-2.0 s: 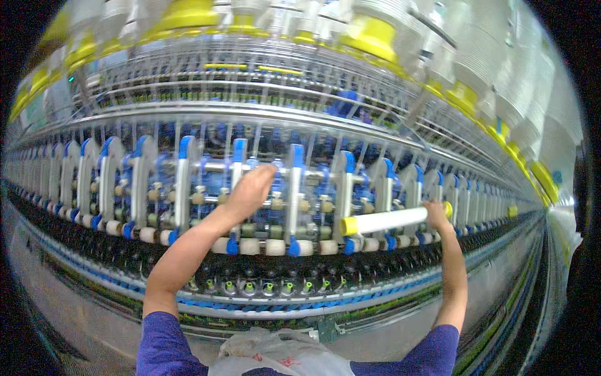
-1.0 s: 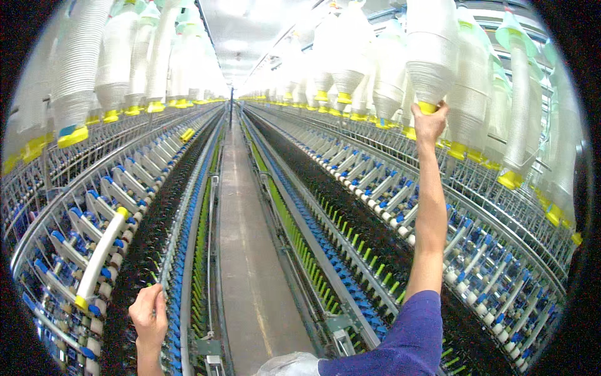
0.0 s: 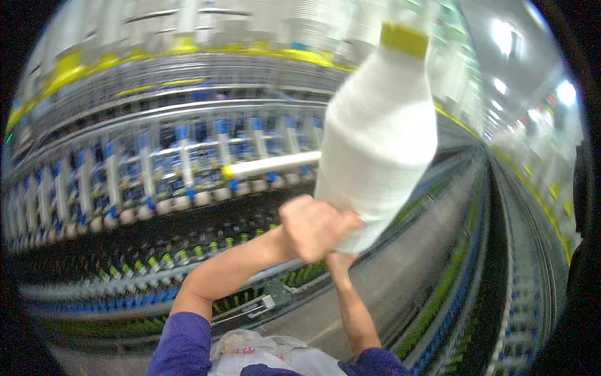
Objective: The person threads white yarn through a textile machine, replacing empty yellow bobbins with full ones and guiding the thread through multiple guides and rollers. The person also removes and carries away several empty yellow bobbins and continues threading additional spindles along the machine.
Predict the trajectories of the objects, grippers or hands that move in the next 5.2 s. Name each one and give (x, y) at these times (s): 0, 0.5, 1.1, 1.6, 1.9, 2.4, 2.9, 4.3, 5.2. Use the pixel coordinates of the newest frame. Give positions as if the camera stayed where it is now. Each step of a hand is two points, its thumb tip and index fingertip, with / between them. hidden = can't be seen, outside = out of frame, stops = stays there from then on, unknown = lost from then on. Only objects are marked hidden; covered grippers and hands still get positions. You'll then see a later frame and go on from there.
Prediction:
full white roving bobbin: (377, 150) (182, 153) (162, 16) (159, 13) (159, 13) (159, 13) hidden hidden hidden
left hand: (340, 218)/(351, 210) (263, 229)/(271, 224) (175, 127)/(179, 132) (165, 10)/(166, 7) (169, 42)/(159, 32) (169, 117)/(171, 114) (178, 137)/(180, 140) (180, 157)/(178, 162) (199, 361)/(196, 358)
right hand: (322, 240)/(342, 225) (212, 230)/(222, 211) (170, 60)/(180, 48) (166, 81)/(181, 68) (183, 56)/(189, 49) (159, 104)/(176, 113) (179, 138)/(184, 139) (219, 190)/(217, 205) (164, 330)/(166, 336)

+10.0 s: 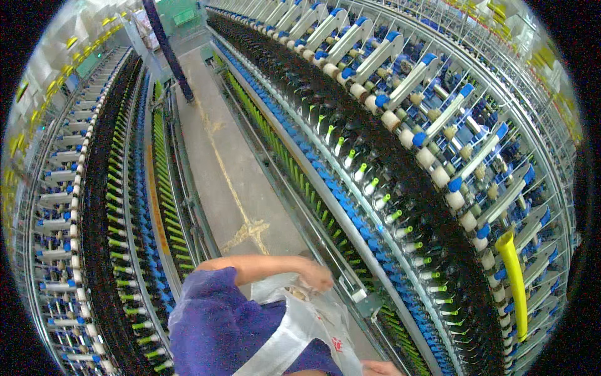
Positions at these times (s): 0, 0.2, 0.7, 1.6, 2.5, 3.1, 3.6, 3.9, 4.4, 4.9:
small green yarn bobbin: hidden hidden hidden (360, 222) (392, 249) (413, 255) (414, 249) (363, 243) (312, 188) (370, 211)
left hand: (326, 288)/(329, 285) (368, 265)/(372, 257) (359, 252)/(362, 244) (350, 248)/(352, 245) (421, 180)/(431, 180) (403, 246)/(433, 208) (405, 247)/(425, 215) (366, 235)/(388, 228) (317, 161)/(324, 168) (365, 198)/(372, 191)
right hand: (375, 374)/(367, 365) (373, 347)/(365, 333) (348, 296)/(350, 296) (347, 243)/(348, 241) (385, 257)/(407, 253) (435, 235)/(434, 226) (417, 241)/(418, 241) (444, 254)/(441, 253) (378, 239)/(382, 230) (397, 218)/(398, 220)

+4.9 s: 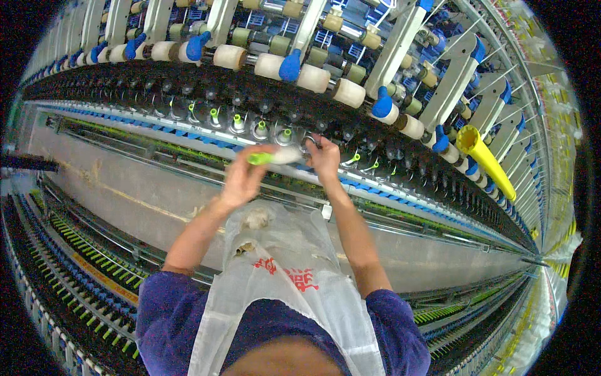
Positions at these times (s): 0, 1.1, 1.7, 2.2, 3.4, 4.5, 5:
yellow bobbin tube with leftover roving: (489, 164) (489, 164) (489, 164) (489, 164) (447, 268) (483, 322) (459, 363)
small green yarn bobbin: (277, 157) (278, 139) (278, 139) (278, 139) hidden hidden hidden
left hand: (262, 162)/(264, 149) (288, 173)/(286, 176) (333, 174)/(334, 170) (352, 165)/(353, 158) (436, 254)/(445, 250) (523, 236)/(528, 235) (493, 293)/(495, 294)
right hand: (311, 140)/(313, 140) (365, 117)/(356, 117) (348, 140)/(349, 125) (376, 91)/(377, 82) (423, 285)/(440, 280) (462, 327)/(461, 335) (443, 373)/outside

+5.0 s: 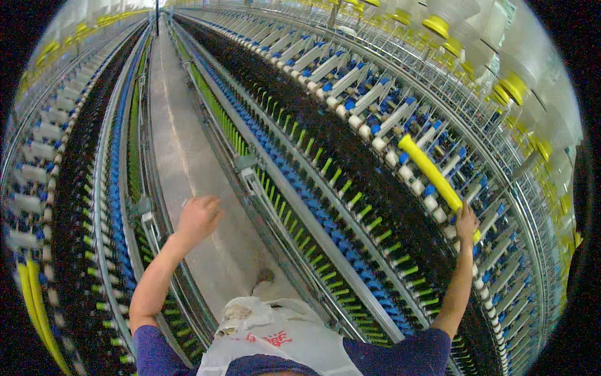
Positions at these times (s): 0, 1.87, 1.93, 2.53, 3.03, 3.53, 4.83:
yellow bobbin tube with leftover roving: hidden (338, 96) (337, 89) (344, 132) (337, 157) (340, 166) (357, 169)
left hand: (219, 215)/(218, 205) (361, 48)/(376, 51) (356, 47)/(371, 50) (379, 89)/(385, 96) (381, 109)/(391, 116) (389, 127)/(396, 136) (298, 170)/(313, 184)
right hand: (459, 211)/(464, 201) (318, 116)/(333, 117) (308, 117)/(311, 118) (318, 144)/(340, 147) (324, 163)/(343, 168) (330, 165)/(340, 169) (383, 177)/(431, 142)

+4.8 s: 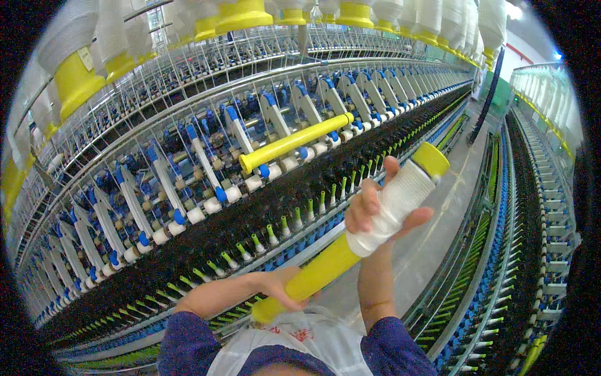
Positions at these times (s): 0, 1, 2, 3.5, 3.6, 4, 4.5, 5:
yellow bobbin tube with leftover roving: (352, 243) (351, 228) (354, 245) (339, 196) (345, 199) (336, 236) (342, 204) (302, 150)
wad of white roving: hidden hidden hidden (397, 161) (400, 159) (390, 184) (397, 140) (432, 145)
left hand: (303, 302)/(316, 285) (317, 283)/(329, 252) (306, 286)/(310, 267) (318, 257)/(315, 244) (317, 266)/(318, 252) (300, 284)/(305, 275) (310, 253)/(312, 239) (296, 166)/(284, 152)
right hand: (433, 226)/(393, 162) (457, 213)/(417, 164) (463, 238)/(441, 164) (408, 160)/(422, 134) (405, 162)/(423, 135) (400, 161)/(401, 155) (394, 144)/(404, 128) (430, 142)/(433, 136)

